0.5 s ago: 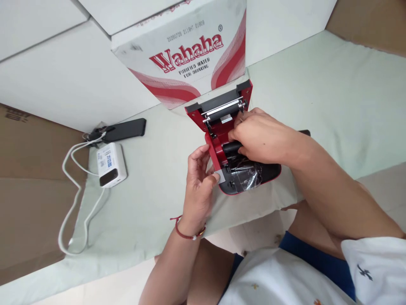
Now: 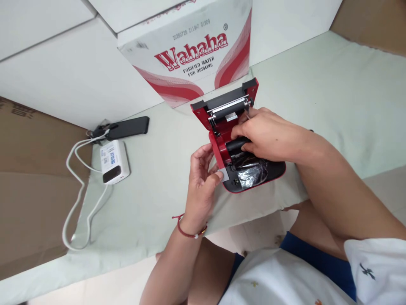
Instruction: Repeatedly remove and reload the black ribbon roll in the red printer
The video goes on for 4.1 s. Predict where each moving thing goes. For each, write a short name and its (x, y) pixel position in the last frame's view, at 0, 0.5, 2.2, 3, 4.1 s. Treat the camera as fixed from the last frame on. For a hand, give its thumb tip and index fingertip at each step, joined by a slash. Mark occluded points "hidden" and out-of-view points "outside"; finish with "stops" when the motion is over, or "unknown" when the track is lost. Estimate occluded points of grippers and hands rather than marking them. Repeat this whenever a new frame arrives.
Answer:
black ribbon roll: (238, 146) (238, 141) (293, 184) stops
black ribbon roll with white end: (309, 133) (309, 133) (350, 163) (240, 143) (242, 154)
red printer's hinged lid: (225, 103) (225, 103) (225, 103) (225, 103) (232, 128)
left hand: (222, 172)/(211, 147) (222, 172)/(211, 148) (220, 171)/(212, 149) (241, 195)/(258, 185) (247, 198)/(263, 188)
right hand: (247, 141)/(237, 144) (246, 138)/(233, 140) (312, 145)/(300, 141) (240, 140)/(224, 135) (254, 137)/(240, 138)

